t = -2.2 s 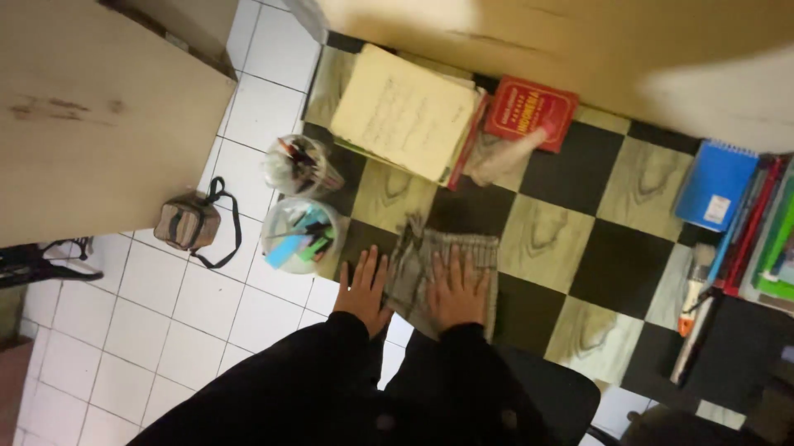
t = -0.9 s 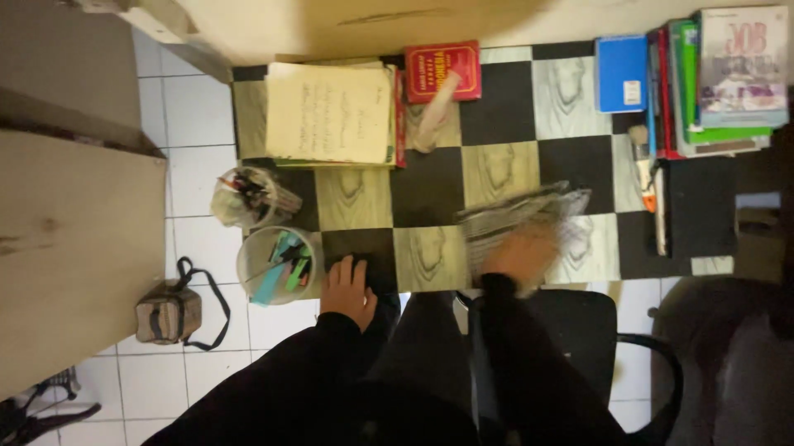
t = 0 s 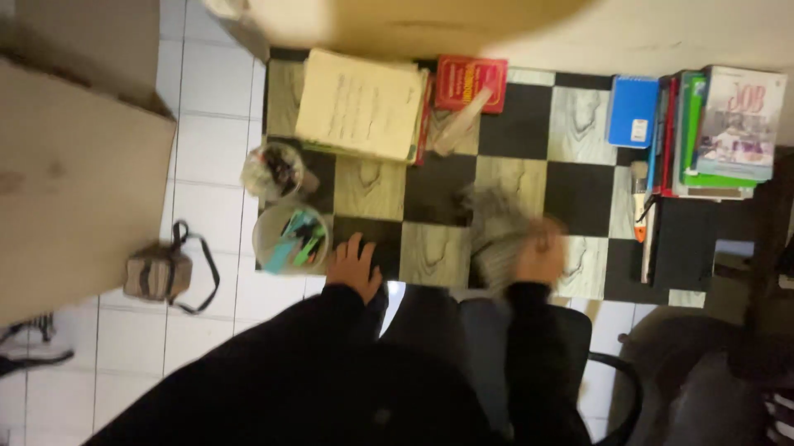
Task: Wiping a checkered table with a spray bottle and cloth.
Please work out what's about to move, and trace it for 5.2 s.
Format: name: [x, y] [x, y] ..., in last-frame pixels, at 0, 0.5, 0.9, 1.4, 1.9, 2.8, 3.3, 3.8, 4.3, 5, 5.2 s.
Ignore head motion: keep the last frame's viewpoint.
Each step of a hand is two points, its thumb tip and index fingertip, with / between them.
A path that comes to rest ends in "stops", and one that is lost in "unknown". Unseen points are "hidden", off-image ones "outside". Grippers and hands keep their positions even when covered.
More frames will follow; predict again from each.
grey plaid cloth: [502, 235] [469, 246] [517, 213] [562, 251] [522, 230] [527, 191] [550, 163] [559, 224] [551, 261] [559, 290] [608, 255]
left hand: [377, 271]/[370, 244] [377, 280]/[374, 247] [395, 272]/[392, 240] [430, 264]/[417, 216] [441, 261]/[423, 215] [478, 196]/[466, 162] [481, 219]/[464, 186] [487, 207]/[481, 173] [495, 256]/[485, 220] [495, 257]/[495, 228] [510, 254]/[525, 240]
right hand: [534, 235]/[537, 217] [455, 269]/[468, 248] [491, 228]/[511, 215] [580, 222]/[582, 222] [520, 240]/[537, 230] [523, 209]/[511, 186] [551, 177]/[547, 152] [548, 235]/[544, 216] [546, 267]/[533, 256] [550, 297]/[545, 281] [592, 258]/[602, 239]

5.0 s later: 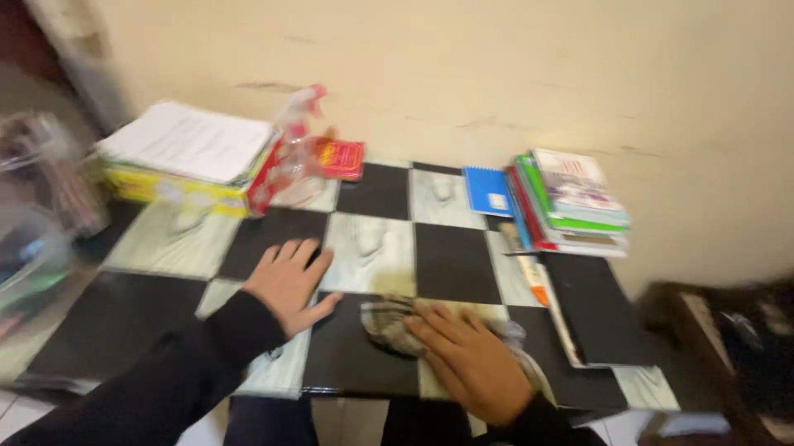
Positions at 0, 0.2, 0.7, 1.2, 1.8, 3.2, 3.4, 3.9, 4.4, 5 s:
grey plaid cloth: [434, 332] [483, 271] [487, 256] [434, 226] [411, 181] [436, 214] [449, 286] [449, 286] [496, 311] [531, 347]
left hand: [335, 300]/[328, 253] [351, 285]/[368, 260] [381, 273]/[404, 241] [368, 242]/[374, 210] [364, 226]/[352, 191] [367, 259]/[383, 225] [368, 272]/[388, 248] [369, 265]/[387, 241] [398, 301]/[431, 262] [424, 288]/[448, 262]
right hand: [425, 350]/[408, 317] [466, 281]/[466, 250] [475, 270]/[482, 236] [427, 234]/[428, 204] [403, 187]/[405, 162] [424, 228]/[418, 204] [426, 303]/[411, 274] [430, 304]/[420, 265] [482, 325]/[482, 284] [506, 363]/[506, 328]

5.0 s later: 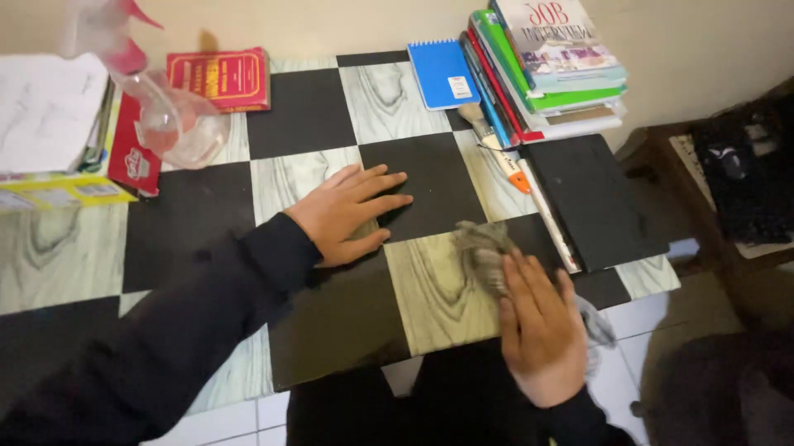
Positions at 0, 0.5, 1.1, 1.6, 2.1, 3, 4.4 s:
grey plaid cloth: [519, 282] [526, 302] [586, 293] [471, 317] [410, 307] [136, 237] [151, 285]
left hand: [383, 236]/[407, 197] [387, 238]/[412, 201] [443, 298]/[482, 258] [440, 281]/[479, 258] [251, 352]/[225, 283] [128, 287]/[77, 259] [82, 290]/[81, 270]
right hand: [493, 305]/[488, 266] [534, 305]/[531, 300] [624, 309]/[610, 281] [489, 334]/[474, 308] [454, 261]/[447, 248] [167, 269]/[134, 241] [197, 310]/[152, 290]

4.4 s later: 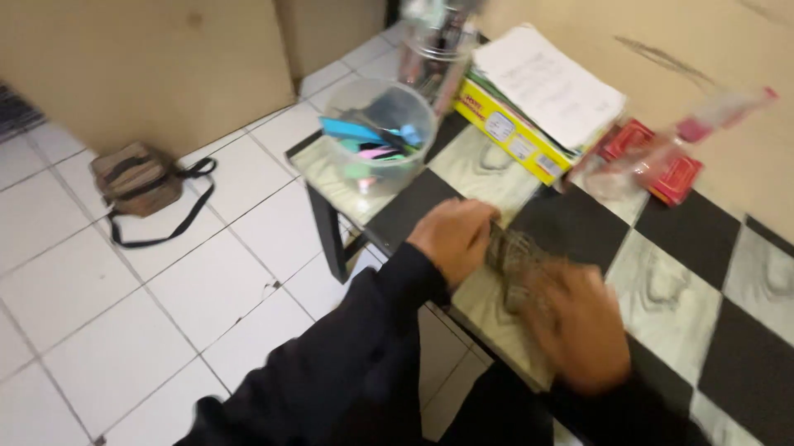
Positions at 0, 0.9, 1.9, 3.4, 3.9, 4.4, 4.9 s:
grey plaid cloth: [521, 270] [433, 202] [644, 304] [648, 281] [651, 323] [656, 320] [661, 282]
clear spray bottle with pink trigger: [651, 159] [651, 159] [651, 159] [651, 159] [651, 159] [628, 172] [614, 174]
left hand: [477, 230]/[485, 219] [362, 262]/[384, 238] [536, 322]/[567, 283] [586, 253]/[586, 236] [594, 259]/[597, 237] [610, 219]/[616, 161] [584, 210]/[571, 168]
right hand: [523, 310]/[522, 274] [431, 219]/[424, 192] [626, 317]/[635, 287] [640, 308]/[639, 277] [631, 336]/[640, 291] [632, 333]/[653, 296] [633, 306]/[653, 269]

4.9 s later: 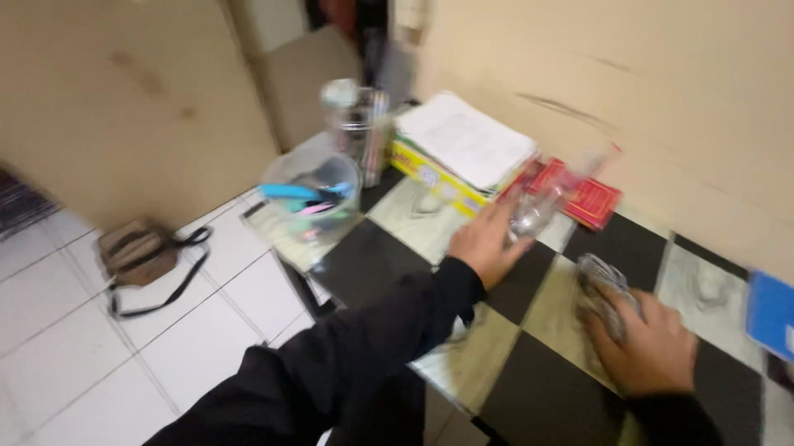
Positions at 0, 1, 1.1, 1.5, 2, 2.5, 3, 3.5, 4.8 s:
grey plaid cloth: [608, 297] [560, 367] [597, 346] [544, 263] [584, 279] [567, 334] stops
clear spray bottle with pink trigger: [546, 201] [384, 205] stops
red Indonesian dictionary: [578, 195] [578, 195] [578, 195] [578, 195] [578, 195] [568, 193] [564, 206] [584, 202] [472, 155]
left hand: [523, 236]/[504, 199] [481, 343]/[484, 301] [489, 341]/[486, 293] [508, 343]/[495, 281] [510, 339]/[503, 281] [509, 360]/[525, 316] [510, 355]/[519, 316] [513, 354]/[522, 316] [496, 331]/[490, 280]
right hand: [589, 324]/[601, 286] [553, 400]/[539, 352] [586, 380]/[573, 333] [524, 281]/[526, 253] [560, 310]/[570, 279] [575, 221]/[597, 185] [545, 227]/[583, 192] [567, 214]/[605, 181] [484, 224]/[497, 164]

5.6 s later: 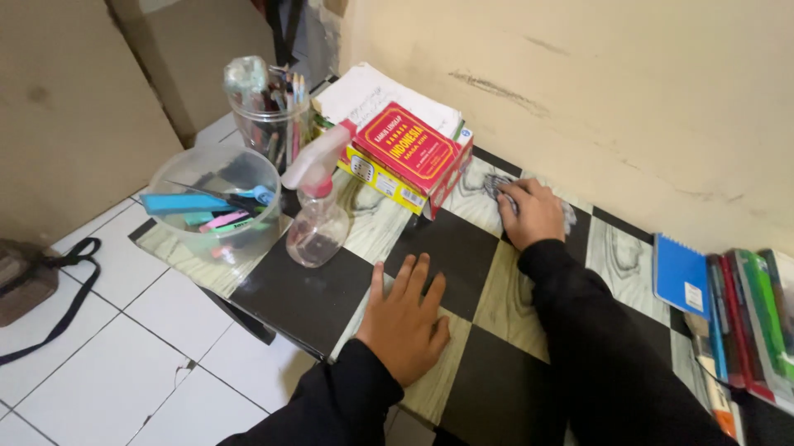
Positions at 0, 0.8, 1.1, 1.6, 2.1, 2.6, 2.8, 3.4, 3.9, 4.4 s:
grey plaid cloth: [521, 198] [501, 233] [496, 219] [497, 222] [495, 205] [501, 263] [519, 237] [487, 216] [481, 216] [477, 213]
left hand: [443, 320]/[435, 275] [444, 266]/[419, 216] [442, 265]/[415, 217] [425, 220]/[391, 180] [431, 207]/[383, 172] [431, 243]/[406, 206] [432, 245]/[408, 211] [437, 242]/[409, 199] stops
right hand: [501, 199]/[501, 189] [477, 250]/[473, 225] [471, 231]/[465, 210] [472, 234]/[469, 210] [471, 216]/[467, 195] [483, 290]/[467, 260] [494, 253]/[483, 225] [464, 227]/[452, 207] [438, 206]/[455, 201] [436, 199]/[453, 198]

